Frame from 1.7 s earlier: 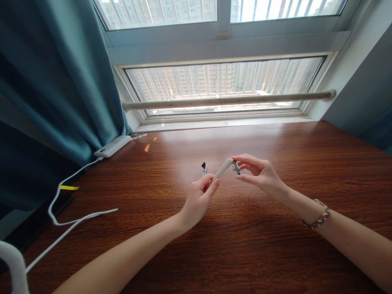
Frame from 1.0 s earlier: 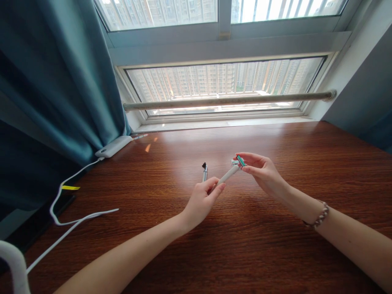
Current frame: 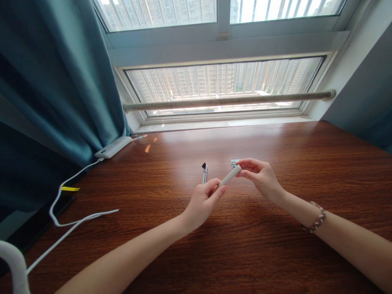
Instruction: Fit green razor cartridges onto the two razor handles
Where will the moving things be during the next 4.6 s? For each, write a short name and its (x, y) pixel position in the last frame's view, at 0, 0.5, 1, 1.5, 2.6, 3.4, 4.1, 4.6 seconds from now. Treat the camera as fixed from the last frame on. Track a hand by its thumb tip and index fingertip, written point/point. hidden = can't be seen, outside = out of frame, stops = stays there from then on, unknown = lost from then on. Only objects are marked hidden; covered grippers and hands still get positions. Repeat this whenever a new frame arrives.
white toothbrush: (225, 180) (227, 181) (225, 178) (217, 171) (220, 174) (221, 175) (219, 172) (219, 172)
left hand: (225, 188)/(223, 197) (226, 189)/(219, 200) (225, 185)/(223, 194) (218, 179)/(217, 189) stops

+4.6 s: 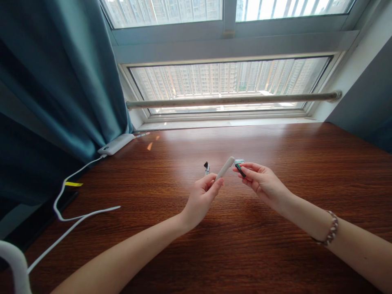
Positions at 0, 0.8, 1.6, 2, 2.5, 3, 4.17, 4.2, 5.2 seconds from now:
white toothbrush: (222, 171) (228, 179) (229, 179) (226, 177) (232, 183) (221, 169) (226, 180) (226, 180) (224, 176)
green razor cartridge: (240, 170) (245, 162) (245, 163) (240, 175) (247, 159) (243, 167) (242, 164) (243, 164) (237, 176)
left hand: (223, 181)/(222, 189) (229, 186)/(229, 195) (228, 186)/(229, 195) (227, 184)/(229, 192) (231, 191)/(225, 200) (221, 178)/(222, 186) (226, 186)/(218, 197) (226, 187)/(218, 197) (225, 183)/(218, 194)
right hand: (242, 168)/(239, 166) (246, 165)/(246, 161) (247, 167)/(247, 161) (241, 177)/(236, 179) (249, 162)/(243, 161) (243, 173)/(241, 167) (245, 167)/(243, 169) (246, 166)/(245, 168) (238, 176)/(239, 179)

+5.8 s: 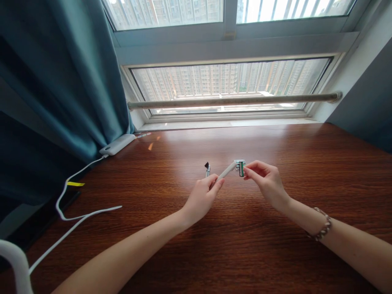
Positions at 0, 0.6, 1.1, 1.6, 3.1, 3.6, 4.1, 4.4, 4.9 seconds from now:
white toothbrush: (224, 174) (225, 175) (227, 178) (229, 179) (217, 196) (227, 192) (251, 156) (257, 164) (276, 171)
green razor cartridge: (241, 169) (243, 165) (246, 164) (243, 165) (238, 189) stops
left hand: (224, 181)/(222, 191) (225, 182)/(224, 192) (226, 184)/(229, 194) (228, 183)/(232, 197) (223, 180)/(226, 182) (225, 181)/(225, 177) (235, 195)/(240, 196) (237, 207)/(241, 208) (210, 175)/(206, 176)
right hand: (244, 170)/(244, 172) (248, 167)/(248, 169) (250, 163)/(251, 167) (248, 165)/(249, 169) (235, 180)/(245, 188) (228, 196)/(225, 204) (251, 160)/(243, 156) (262, 171)/(259, 166) (279, 172)/(275, 171)

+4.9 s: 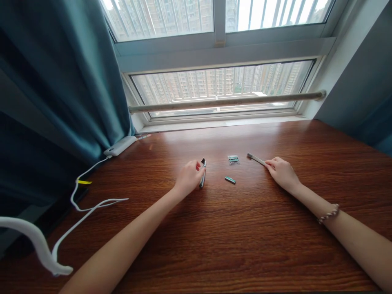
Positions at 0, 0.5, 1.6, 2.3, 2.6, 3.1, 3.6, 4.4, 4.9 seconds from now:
green razor cartridge: (230, 180) (230, 181) (240, 167) (235, 175) (235, 173) (236, 174) (233, 172) (229, 172) (230, 174)
green razor cartridge: (234, 163) (234, 163) (238, 182) (238, 187) (237, 186) (237, 186) (234, 183) (240, 189) (240, 193)
clear plastic cartridge tray: (233, 160) (233, 160) (237, 178) (237, 183) (237, 182) (238, 182) (234, 179) (230, 178) (231, 180)
left hand: (205, 169)/(202, 170) (228, 165)/(225, 159) (238, 189)/(231, 172) (239, 195)/(231, 175) (239, 193)/(231, 174) (238, 193)/(233, 174) (236, 190)/(229, 171) (232, 186)/(225, 171) (232, 187)/(226, 172)
right hand: (267, 165)/(264, 164) (230, 182)/(232, 177) (241, 169)/(241, 164) (238, 175)/(236, 176) (238, 173)/(236, 171) (239, 173)/(235, 173) (240, 181)/(237, 183) (242, 191)/(241, 190) (236, 188)/(230, 173)

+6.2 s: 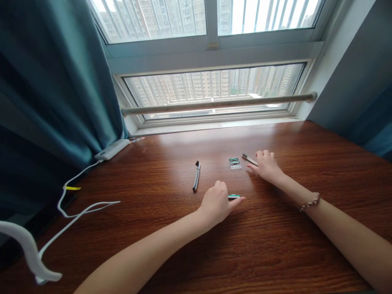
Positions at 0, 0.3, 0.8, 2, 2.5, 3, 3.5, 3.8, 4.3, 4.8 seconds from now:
white toothbrush: (261, 166) (261, 168) (257, 178) (239, 186) (241, 180) (240, 185) (241, 178) (241, 177) (242, 186) (242, 183)
green razor cartridge: (233, 197) (232, 194) (228, 198) (221, 183) (222, 180) (221, 179) (221, 181) (221, 177) (221, 178) (225, 183)
left hand: (243, 198)/(228, 195) (234, 193)/(227, 192) (229, 214)/(237, 196) (220, 190)/(226, 178) (221, 187)/(224, 173) (225, 187)/(221, 174) (221, 179)/(223, 176) (220, 178)/(222, 170) (219, 178)/(219, 171) (223, 184)/(224, 176)
right hand: (249, 165)/(255, 157) (256, 166)/(261, 167) (250, 167)/(251, 173) (246, 192)/(236, 192) (247, 188)/(241, 189) (245, 190)/(240, 189) (246, 185)/(242, 186) (247, 185)/(243, 187) (248, 193)/(241, 192) (248, 190)/(243, 190)

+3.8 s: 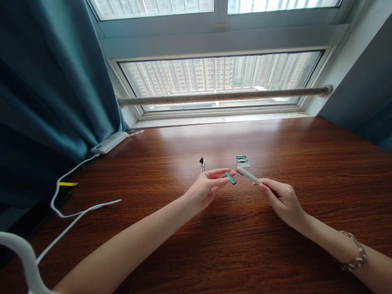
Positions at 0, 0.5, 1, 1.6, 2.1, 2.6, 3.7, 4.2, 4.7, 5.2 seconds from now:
white toothbrush: (255, 180) (258, 191) (257, 187) (258, 190) (260, 187) (256, 190) (258, 188) (258, 194) stops
green razor cartridge: (230, 177) (232, 180) (236, 186) (237, 187) (235, 185) (231, 184) (236, 185) (235, 183) stops
left hand: (231, 179)/(232, 170) (231, 180)/(230, 172) (235, 187)/(237, 178) (237, 188)/(242, 177) (239, 196)/(239, 187) (238, 192)/(239, 183) (242, 202)/(241, 174) (241, 201)/(239, 175) (238, 197)/(236, 169) (239, 199)/(238, 173)
right hand: (261, 188)/(255, 189) (263, 197)/(255, 195) (263, 194)/(256, 194) (263, 197)/(256, 193) (266, 195)/(258, 191) (262, 197)/(255, 192) (265, 195)/(257, 192) (264, 199)/(256, 196) stops

